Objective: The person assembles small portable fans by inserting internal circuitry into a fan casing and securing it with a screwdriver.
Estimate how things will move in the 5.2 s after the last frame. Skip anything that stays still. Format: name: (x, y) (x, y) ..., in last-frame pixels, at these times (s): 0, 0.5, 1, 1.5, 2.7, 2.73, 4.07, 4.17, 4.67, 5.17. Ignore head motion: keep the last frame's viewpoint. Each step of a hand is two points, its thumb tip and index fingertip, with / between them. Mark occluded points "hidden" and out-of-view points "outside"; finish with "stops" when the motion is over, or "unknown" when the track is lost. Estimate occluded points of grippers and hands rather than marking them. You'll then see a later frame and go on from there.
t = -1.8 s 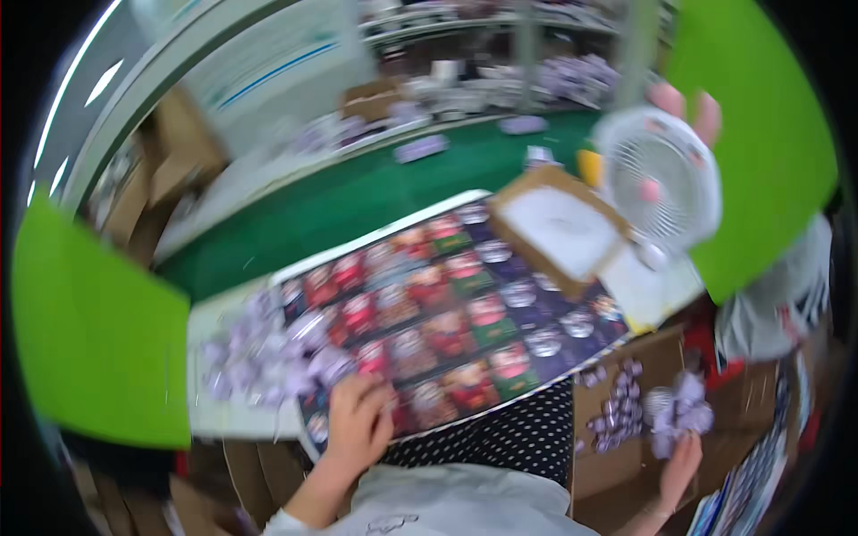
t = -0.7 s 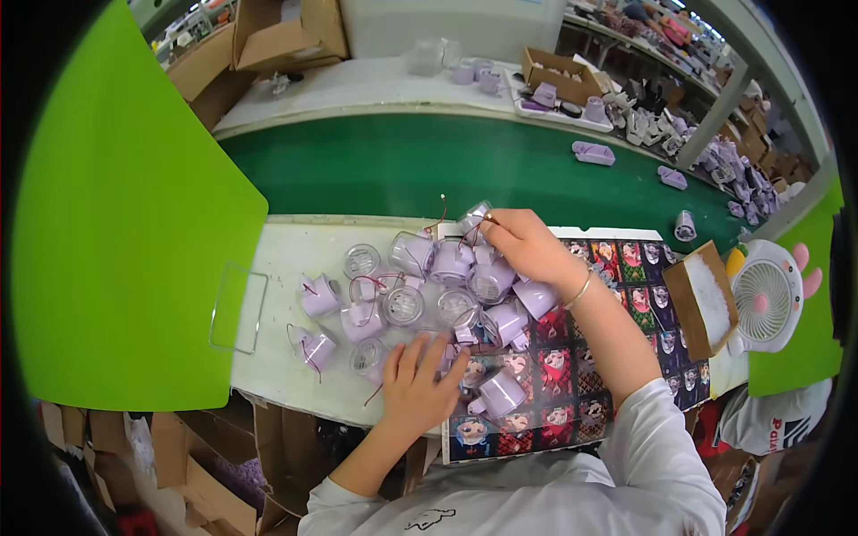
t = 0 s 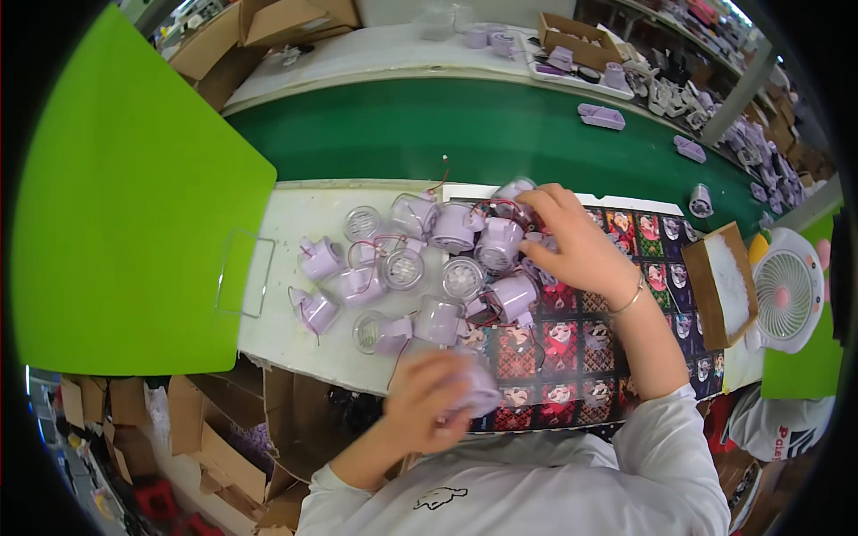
bunch of lilac fan housings with wires: (483, 255) (483, 255) (483, 255) (459, 250) (472, 253) stops
lilac fan housing: (472, 389) (297, 216) (301, 228) stops
lilac fan housing with green circuit board: (539, 257) (543, 258) (549, 263) (549, 321) (528, 325) stops
lilac fan housing with clear grille: hidden hidden hidden hidden (629, 326) (609, 362) hidden hidden (611, 354) (607, 346)
left hand: (462, 400)/(460, 374) (285, 214)/(282, 203) (494, 336)/(511, 298) (494, 328)/(509, 279) (553, 345)/(579, 332) (561, 336)/(590, 327) (630, 376)/(633, 364) (631, 374)/(633, 362) (610, 351)/(619, 338) (599, 347)/(615, 323)
right hand: (527, 246)/(522, 199) (531, 270)/(539, 204) (549, 256)/(561, 204) (555, 301)/(548, 277) (628, 337)/(651, 309) (609, 389)/(622, 377) (650, 370)/(653, 359) (650, 368)/(652, 356) (669, 331)/(668, 328) (619, 349)/(619, 337)

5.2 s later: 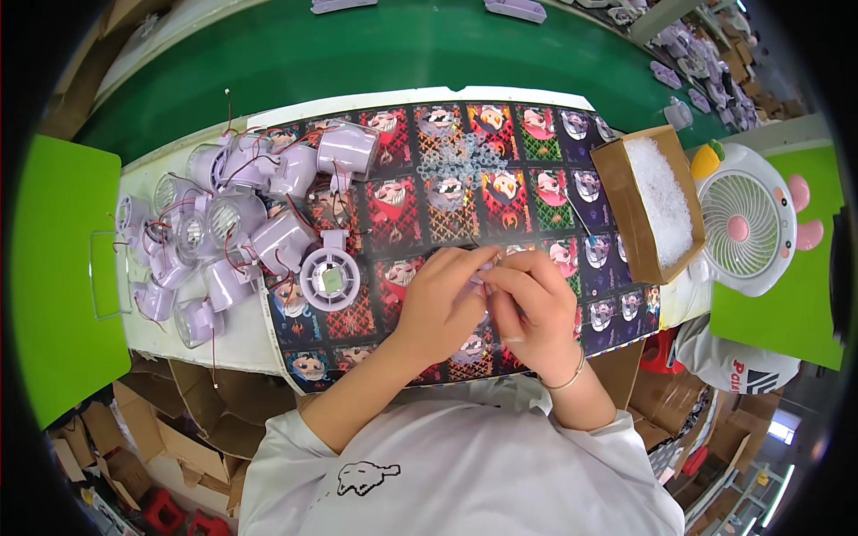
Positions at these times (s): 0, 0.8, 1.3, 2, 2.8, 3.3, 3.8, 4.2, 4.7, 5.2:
lilac fan housing with clear grille: (480, 284) (477, 282) (479, 292) (443, 311) (450, 302) (457, 299) (459, 296) (464, 298) stops
thin screwdriver with blue end: (581, 221) hidden hidden hidden hidden hidden (565, 202) hidden hidden hidden
left hand: (471, 284)/(492, 251) (475, 280)/(492, 249) (473, 277)/(489, 251) (450, 336)/(459, 325) (479, 335)/(485, 310) (460, 289)/(467, 256) (450, 282)/(477, 252) (459, 286)/(475, 249) (459, 276)/(472, 246) (447, 285)/(465, 257)
right hand: (497, 287)/(491, 274) (501, 297)/(500, 283) (539, 267)/(531, 258) (508, 189)/(503, 181) (505, 324)/(503, 312) (518, 260)/(499, 256) (575, 217)/(571, 199) (488, 304)/(489, 294) (496, 294)/(484, 271) (520, 277)/(538, 236)

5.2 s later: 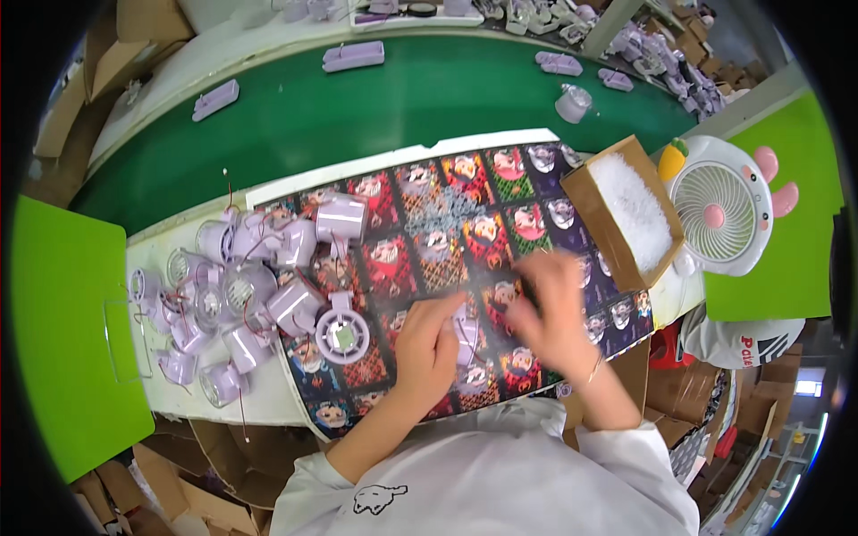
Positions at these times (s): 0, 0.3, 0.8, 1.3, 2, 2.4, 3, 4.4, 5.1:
lilac fan housing with clear grille: (464, 335) (477, 124) (443, 88) stops
lilac fan housing with clear grille: (574, 103) (574, 103) (549, 98) (443, 354) hidden hidden (478, 326) (474, 327) (482, 332)
left hand: (448, 323)/(460, 296) (425, 446)/(402, 395) (386, 476)/(392, 464) (437, 338)/(436, 310) (498, 351)/(506, 331) (504, 347)/(511, 320) (468, 314)/(478, 287) (471, 316)/(477, 285) (472, 318)/(485, 293)
right hand: (514, 307)/(523, 266) (465, 149)/(472, 108) (545, 101)/(551, 95) (488, 292)/(475, 276) (528, 321)/(522, 309) (528, 346)/(527, 332) (522, 290)/(505, 286) (495, 329)/(490, 315) (496, 317)/(492, 306)

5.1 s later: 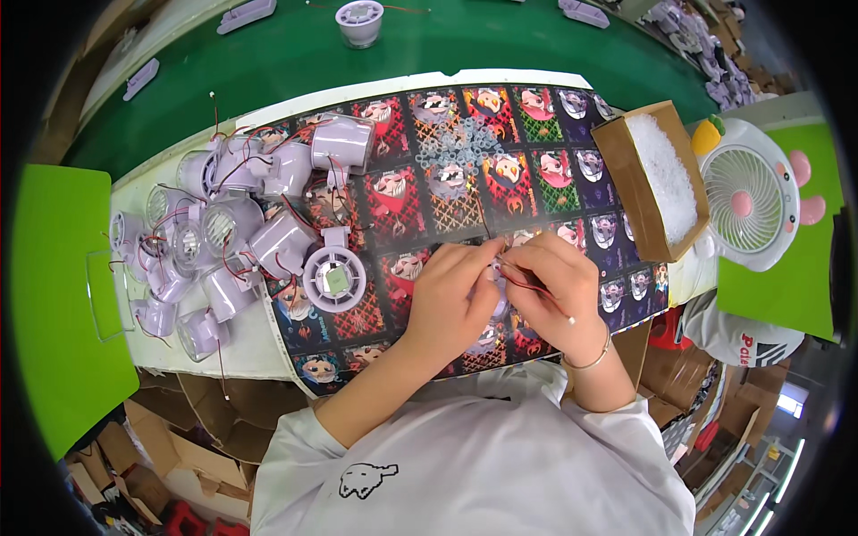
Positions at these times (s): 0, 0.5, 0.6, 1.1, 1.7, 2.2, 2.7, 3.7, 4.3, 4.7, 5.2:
lilac fan housing with clear grille: (495, 288) (494, 289) (488, 288) (461, 287) (461, 266) (454, 276) (468, 294) (479, 292) stops
thin screwdriver with blue end: hidden (564, 217) (560, 211) (537, 183) (504, 146) (504, 146) (504, 146) (538, 153) (548, 316) (538, 323) (531, 316)
left hand: (481, 270)/(497, 244) (474, 270)/(493, 245) (468, 273)/(486, 243) (461, 304)/(464, 295) (491, 312)/(501, 280) (497, 321)/(515, 290) (479, 294)/(487, 252) (472, 277)/(491, 243) (473, 273)/(490, 240) (479, 276)/(490, 241) (472, 270)/(489, 239)
right hand: (508, 272)/(506, 259) (553, 236)/(565, 219) (538, 262)/(557, 226) (500, 169)/(502, 161) (511, 313)/(513, 305) (522, 303)/(528, 276) (495, 284)/(486, 276) (565, 182)/(567, 172) (518, 296)/(519, 293) (508, 296)/(509, 289) (504, 285)/(502, 278)

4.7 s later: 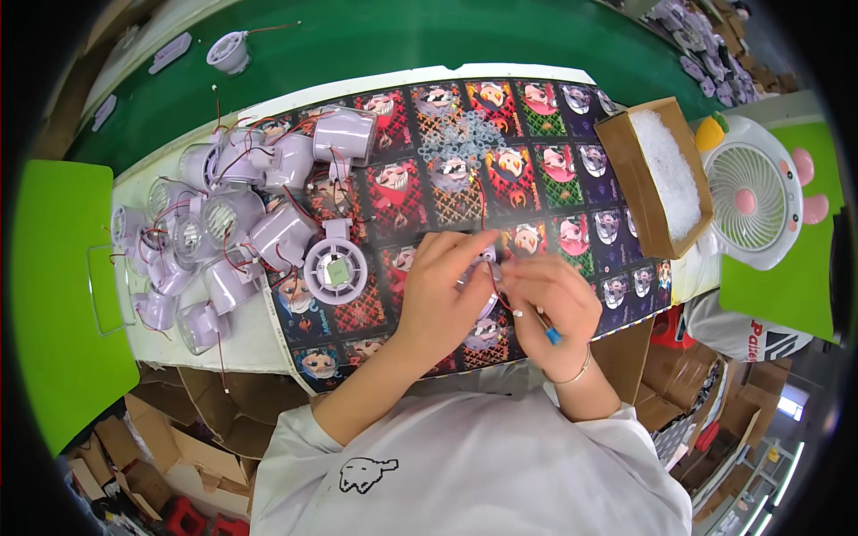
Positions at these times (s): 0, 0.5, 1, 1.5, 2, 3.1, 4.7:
lilac fan housing with clear grille: (481, 284) (485, 284) (489, 286) (475, 280) (427, 12) (325, 3) (325, 3)
lilac fan housing with clear grille: hidden hidden hidden hidden hidden (477, 326) (471, 267)
thin screwdriver with blue end: (540, 319) (533, 311) (506, 224) (600, 190) stops
left hand: (481, 271)/(492, 235) (474, 265)/(491, 234) (471, 266)/(485, 239) (474, 265)/(491, 232) (449, 290)/(455, 261) (494, 309)/(479, 287) (493, 299)/(501, 281)
right hand: (510, 291)/(511, 284) (506, 279)/(504, 273) (501, 240)/(494, 237) (589, 236)/(576, 191) (426, 36)/outside (460, 177)/(458, 170) (519, 297)/(517, 285)

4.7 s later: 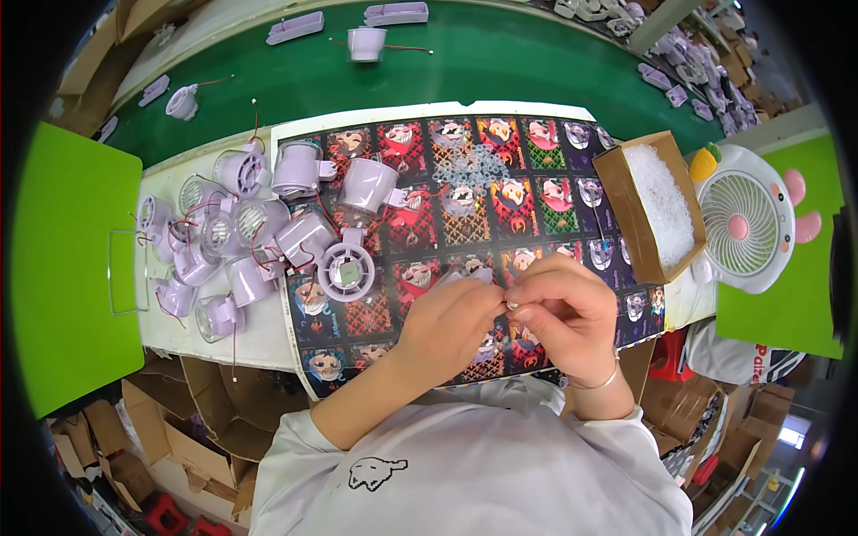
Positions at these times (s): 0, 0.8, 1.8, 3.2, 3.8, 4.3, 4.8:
lilac fan housing with clear grille: (472, 281) (495, 289) (490, 300) (489, 297) (473, 285) (476, 297) hidden
left hand: (490, 312)/(497, 294) (489, 294)/(497, 269) (480, 286)/(496, 262) (481, 279)/(495, 259) (468, 311)/(470, 296) (508, 304)/(516, 291) (508, 309)/(516, 291)
right hand: (512, 309)/(511, 296) (548, 254)/(541, 254) (544, 269)/(548, 263) (550, 261)/(559, 241) (512, 186)/(507, 180) (542, 292)/(541, 283) (537, 309)/(553, 316)

